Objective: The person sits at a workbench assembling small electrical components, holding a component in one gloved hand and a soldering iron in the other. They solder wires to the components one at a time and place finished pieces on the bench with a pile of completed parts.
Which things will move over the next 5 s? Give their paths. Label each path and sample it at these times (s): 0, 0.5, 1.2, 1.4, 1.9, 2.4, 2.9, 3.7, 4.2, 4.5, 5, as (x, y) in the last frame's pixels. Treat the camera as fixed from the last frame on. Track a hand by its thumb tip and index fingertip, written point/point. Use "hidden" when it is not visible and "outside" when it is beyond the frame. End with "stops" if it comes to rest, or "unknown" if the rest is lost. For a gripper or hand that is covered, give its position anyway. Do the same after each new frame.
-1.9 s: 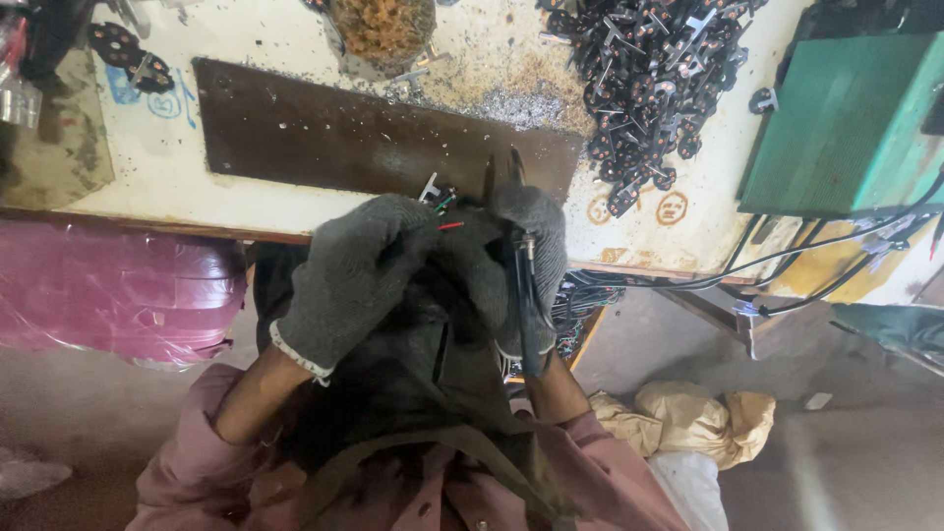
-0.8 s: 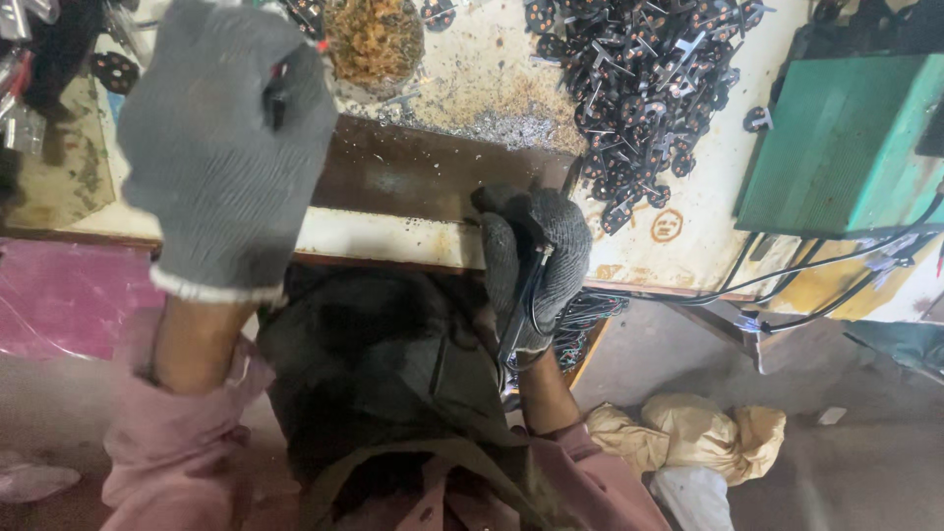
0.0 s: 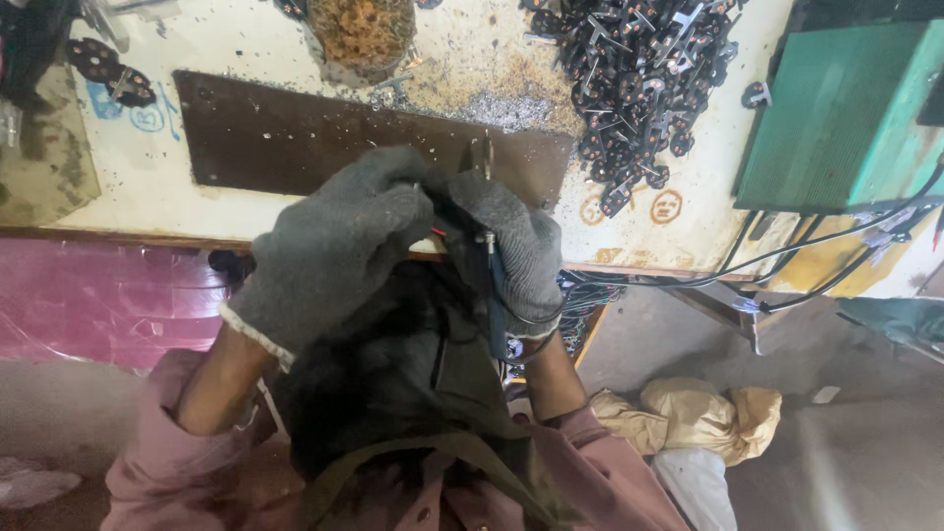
soldering iron with dark blue handle: (491, 254) (494, 244) (518, 291) (514, 277) (502, 282) (507, 276) (490, 289) (578, 306) (614, 214) (542, 224) (492, 260)
black cable with colored wires and round connector: (431, 221) (430, 194) (419, 195) (420, 195) (431, 192) (429, 190) (431, 194) (409, 186) (378, 178) (378, 183) (379, 186)
left hand: (421, 224)/(425, 209) (412, 211)/(408, 194) (411, 197)/(411, 190) (414, 198)/(408, 193) (427, 211)/(421, 194) (422, 203)/(418, 187) (432, 220)/(418, 202) (399, 189)/(403, 188) (384, 184)/(381, 182) (385, 179)/(380, 181) (394, 183)/(394, 180)
right hand: (472, 213)/(461, 191) (457, 211)/(462, 177) (485, 244)/(482, 227) (474, 252)/(480, 232) (465, 255)/(471, 237) (465, 254)/(476, 236) (454, 267)/(462, 249) (530, 344)/(527, 300) (566, 162)/(608, 139) (517, 202)/(523, 154) (504, 242)/(497, 207)

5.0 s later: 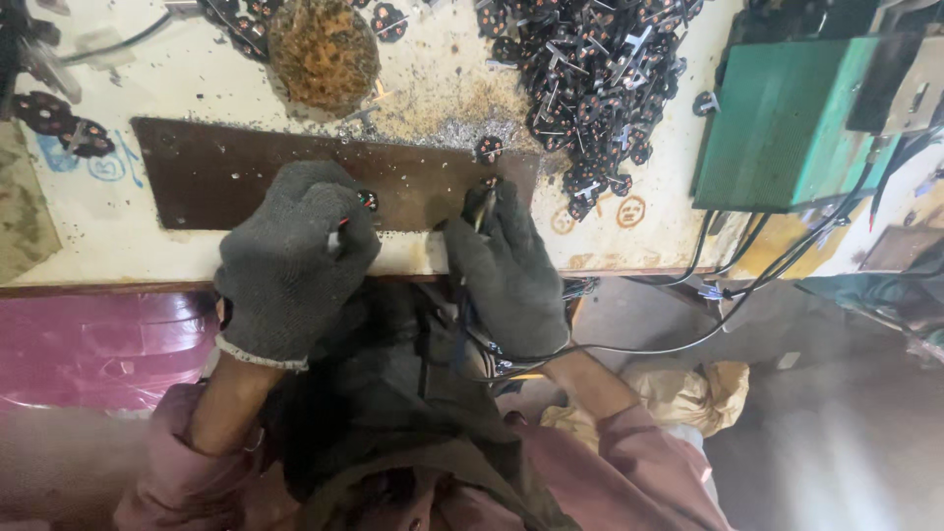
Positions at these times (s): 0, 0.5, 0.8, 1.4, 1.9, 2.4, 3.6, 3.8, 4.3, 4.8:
soldering iron with dark blue handle: (468, 273) (477, 250) (530, 257) (531, 251) (553, 218) (533, 235) (542, 246) (553, 240) (543, 303) (546, 328)
black cable with colored wires and round connector: (351, 214) (421, 229) (383, 250) hidden hidden hidden hidden hidden hidden hidden
left hand: (365, 209)/(365, 207) (410, 251)/(400, 220) (351, 277)/(343, 259) (391, 303)/(382, 300) (162, 281)/(77, 280) (1, 254)/outside (157, 247)/(137, 210) (120, 221)/(99, 181) (186, 257)/(176, 224) (207, 310)/(197, 279)
right hand: (478, 254)/(469, 222) (465, 225)/(464, 201) (497, 204)/(524, 197) (509, 184)/(524, 173) (521, 171)/(534, 151) (510, 177)/(538, 146) (499, 189)/(509, 173) (542, 195)/(558, 170) (553, 244)/(552, 250) (566, 244)/(551, 271)

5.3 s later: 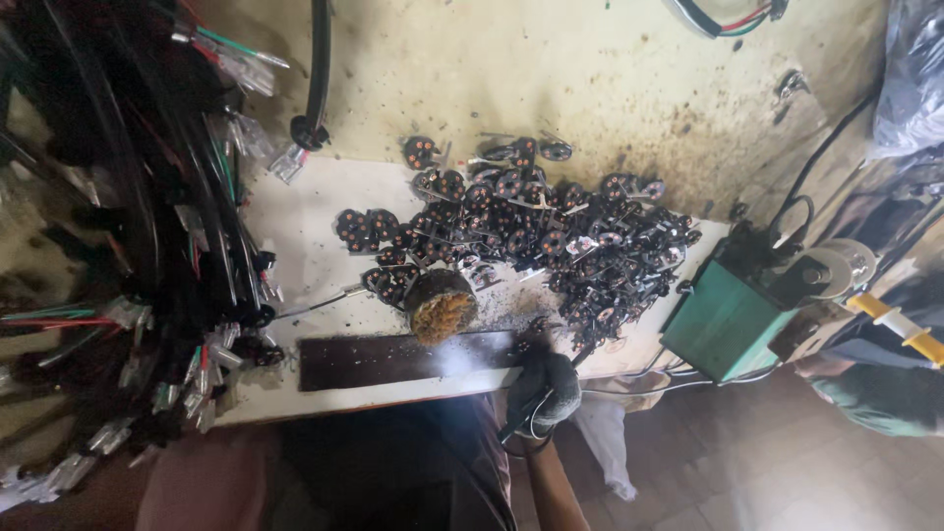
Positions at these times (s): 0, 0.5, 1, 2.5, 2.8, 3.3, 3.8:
soldering iron with dark blue handle: (531, 409) (541, 404) (543, 407) (515, 389) (500, 371) (509, 380) (508, 375)
left hand: (279, 376)/(268, 352) (311, 377)/(298, 355) (333, 373)/(317, 354) (182, 378)/(159, 355) (177, 357)/(160, 336) outside outside/(16, 518)
right hand: (540, 353)/(535, 359) (540, 357)/(547, 353) (548, 356)/(542, 358) (518, 359)/(541, 351) (504, 334)/(524, 320) (514, 350)/(533, 332) (511, 342)/(530, 328)

